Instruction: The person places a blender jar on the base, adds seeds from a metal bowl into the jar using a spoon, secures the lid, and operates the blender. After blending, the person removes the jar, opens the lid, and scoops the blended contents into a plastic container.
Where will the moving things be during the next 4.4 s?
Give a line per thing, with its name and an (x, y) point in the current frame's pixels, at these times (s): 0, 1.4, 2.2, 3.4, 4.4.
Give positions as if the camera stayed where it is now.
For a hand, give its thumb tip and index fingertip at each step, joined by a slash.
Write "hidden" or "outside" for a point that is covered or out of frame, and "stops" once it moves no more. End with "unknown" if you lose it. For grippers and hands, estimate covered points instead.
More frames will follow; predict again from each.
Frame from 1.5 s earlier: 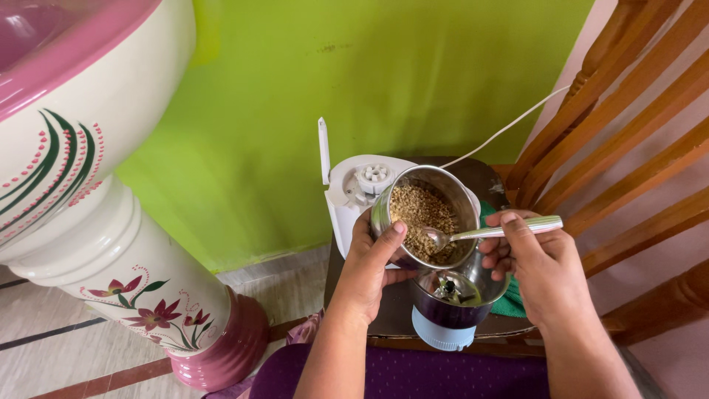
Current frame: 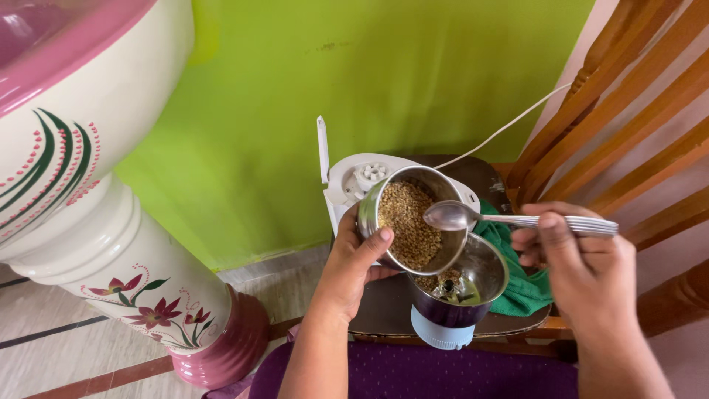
left hand: (387, 229)/(369, 203) (375, 221)/(348, 206) (394, 227)/(368, 200) (386, 221)/(351, 201) (423, 245)/(395, 194)
right hand: (547, 219)/(529, 215) (582, 208)/(556, 214) (562, 203)/(537, 205) (574, 210)/(550, 220) (535, 214)/(523, 201)

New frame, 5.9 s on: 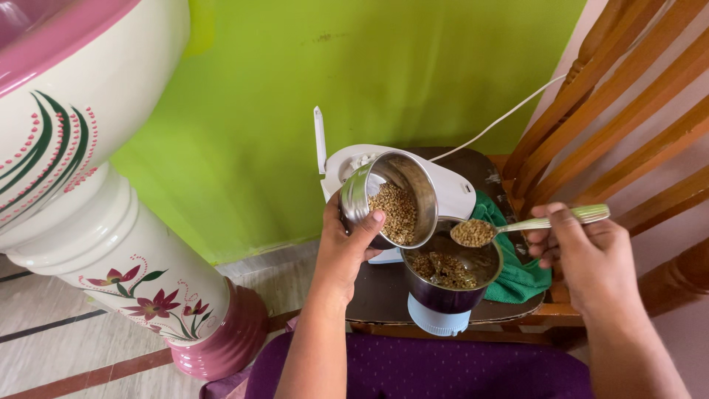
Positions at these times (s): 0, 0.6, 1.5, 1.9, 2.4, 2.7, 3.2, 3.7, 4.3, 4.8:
left hand: (380, 212)/(345, 191) (396, 221)/(367, 181) (415, 217)/(385, 186) (375, 211)/(341, 188) (385, 214)/(352, 187) (387, 216)/(354, 188) (398, 222)/(366, 183) (418, 219)/(380, 177) (413, 217)/(377, 185) (392, 214)/(349, 184)
right hand: (557, 211)/(539, 217) (564, 199)/(548, 203) (520, 197)/(499, 207) (560, 194)/(537, 204) (516, 232)/(511, 231) (520, 232)/(511, 238) (599, 206)/(571, 210) (505, 219)/(489, 223) (527, 200)/(504, 207) (552, 223)/(529, 226)

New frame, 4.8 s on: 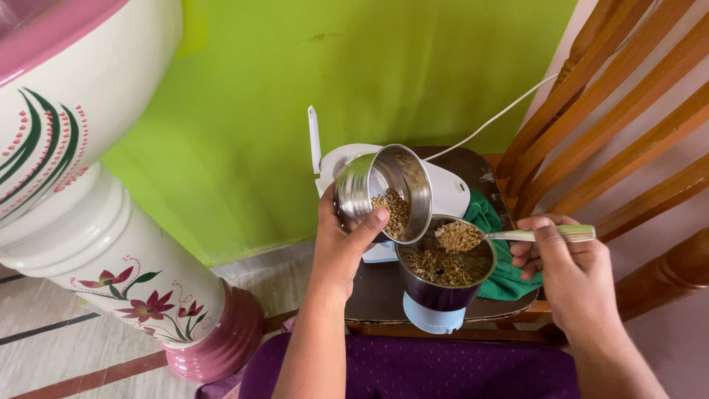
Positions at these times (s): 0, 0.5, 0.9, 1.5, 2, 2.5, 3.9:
left hand: (384, 214)/(342, 184) (386, 217)/(350, 182) (418, 244)/(386, 181) (426, 235)/(391, 183) (390, 220)/(350, 182) (393, 222)/(355, 181) (400, 219)/(359, 179)
right hand: (543, 221)/(520, 224) (564, 216)/(549, 216) (499, 226)/(493, 216) (509, 209)/(491, 218) (550, 207)/(528, 214) (504, 249)/(498, 241) (533, 208)/(510, 214)

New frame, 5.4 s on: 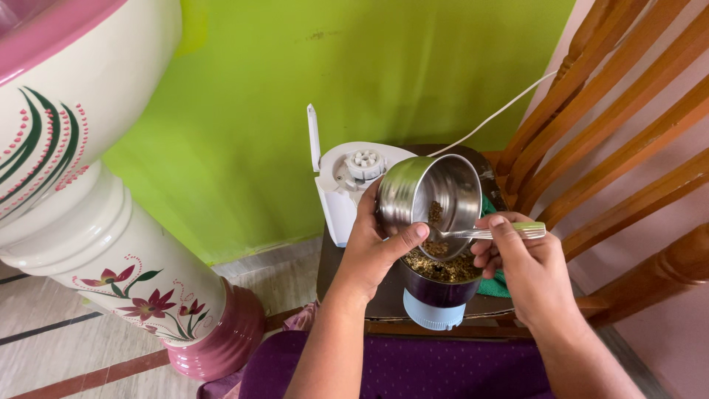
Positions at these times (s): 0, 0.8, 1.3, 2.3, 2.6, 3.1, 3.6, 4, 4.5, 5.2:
left hand: (423, 229)/(393, 177) (387, 211)/(350, 178) (393, 214)/(355, 179) (426, 226)/(390, 177) (411, 218)/(371, 176) (390, 209)/(350, 173) (419, 240)/(387, 174) (443, 228)/(396, 171) (410, 219)/(370, 171) (391, 216)/(349, 175)
right hand: (498, 219)/(478, 224) (555, 202)/(531, 208) (510, 240)/(502, 238) (496, 214)/(477, 222) (520, 206)/(499, 214) (507, 244)/(490, 242) (518, 219)/(505, 217) (501, 220)/(479, 226) (538, 207)/(511, 216) (510, 249)/(503, 241)

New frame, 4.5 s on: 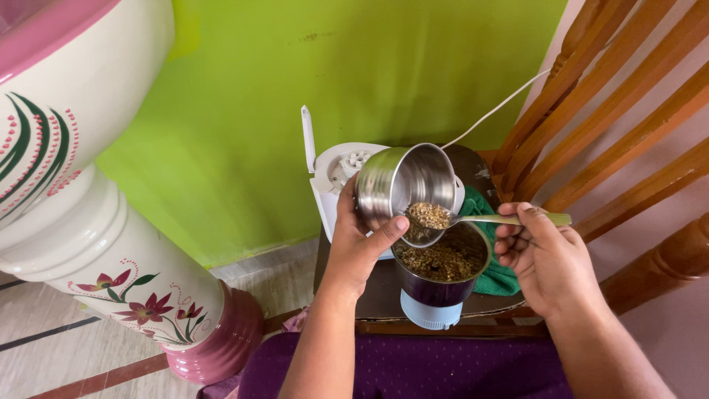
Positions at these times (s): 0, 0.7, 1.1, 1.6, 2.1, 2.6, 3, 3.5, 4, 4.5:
left hand: (403, 220)/(364, 174) (385, 218)/(343, 177) (411, 253)/(384, 179) (429, 273)/(444, 188) (429, 269)/(461, 204) (396, 231)/(370, 168) (409, 254)/(404, 177) (416, 265)/(422, 179) (419, 265)/(433, 182) (407, 249)/(405, 169)
right hand: (531, 206)/(504, 215) (504, 248)/(497, 240) (519, 238)/(512, 226) (518, 259)/(511, 247) (515, 267)/(507, 255) (536, 263)/(528, 255) (498, 255)/(488, 243) (524, 267)/(511, 254) (515, 268)/(507, 252) (521, 266)/(508, 259)

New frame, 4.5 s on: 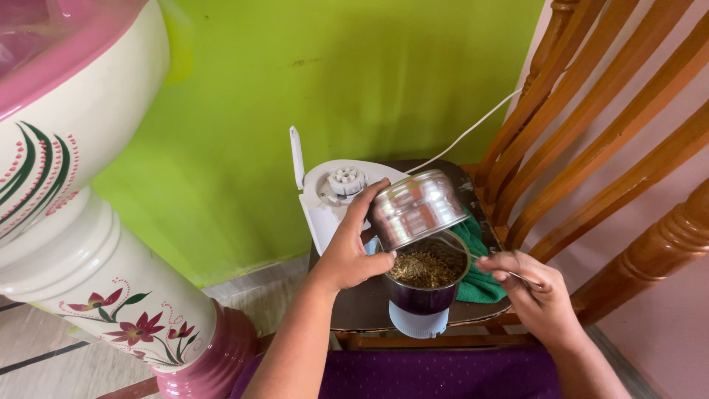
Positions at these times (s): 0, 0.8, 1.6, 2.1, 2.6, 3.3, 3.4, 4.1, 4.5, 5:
left hand: (390, 257)/(386, 182) (377, 227)/(347, 177) (287, 262)/(289, 255) (295, 260)/(297, 248) (297, 251)/(297, 235) (301, 233)/(300, 221) (309, 227)/(305, 215) (388, 207)/(396, 213) (413, 237)/(419, 238) (549, 312)/(507, 276)
right hand: (499, 272)/(486, 265) (466, 251)/(460, 249) (463, 249)/(459, 242) (452, 245)/(450, 248) (463, 237)/(459, 245) (494, 251)/(487, 255) (538, 215)/(519, 226) (502, 191)/(495, 191) (546, 239)/(544, 225) (658, 332)/(644, 317)

